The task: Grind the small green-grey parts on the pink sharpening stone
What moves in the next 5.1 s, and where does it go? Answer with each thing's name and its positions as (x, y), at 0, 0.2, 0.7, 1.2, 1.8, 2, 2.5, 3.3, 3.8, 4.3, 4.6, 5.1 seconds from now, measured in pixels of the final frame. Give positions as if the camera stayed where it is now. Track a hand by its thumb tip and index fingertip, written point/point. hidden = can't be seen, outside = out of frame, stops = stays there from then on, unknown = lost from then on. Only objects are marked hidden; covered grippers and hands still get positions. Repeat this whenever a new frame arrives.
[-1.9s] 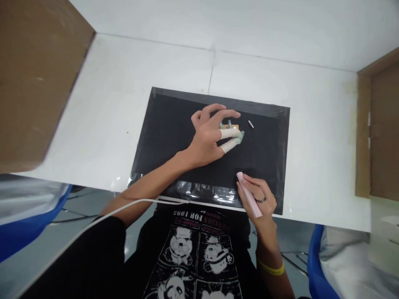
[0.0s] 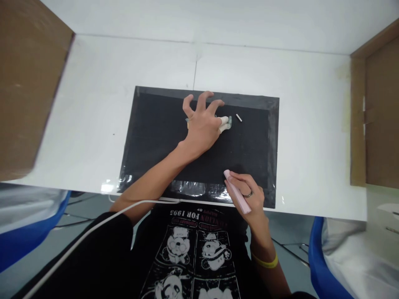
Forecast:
pink sharpening stone: (238, 192) (238, 192) (237, 192) (240, 193) (206, 239) (186, 274) hidden outside (243, 271) (226, 230) (219, 218) (221, 217)
left hand: (218, 121)/(220, 128) (220, 120)/(221, 128) (221, 123)/(219, 128) (230, 116)/(231, 103) (137, 97)/(218, 110) (157, 111)/(216, 121) unknown
right hand: (229, 186)/(228, 178) (230, 186)/(227, 178) (230, 185)/(226, 178) (230, 186)/(229, 180) (188, 263)/(200, 229) outside/(170, 271) unknown

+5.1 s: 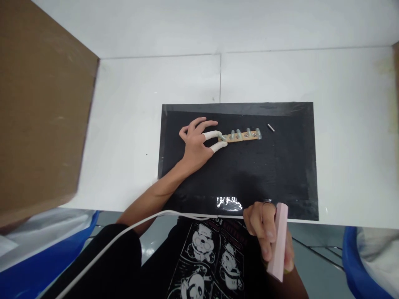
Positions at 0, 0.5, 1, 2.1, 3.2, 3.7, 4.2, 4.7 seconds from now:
pink sharpening stone: (279, 241) (282, 246) (282, 246) (270, 233) (270, 229) (268, 229) (268, 228) (276, 208)
left hand: (225, 141)/(222, 138) (224, 139)/(221, 139) (221, 136)/(220, 137) stops
right hand: (301, 298)/(271, 241) (299, 298)/(281, 247) (289, 284)/(273, 237) (267, 263)/(261, 229) (266, 257)/(260, 226) (264, 258)/(258, 226) (262, 255)/(258, 221) (259, 215)/(267, 200)

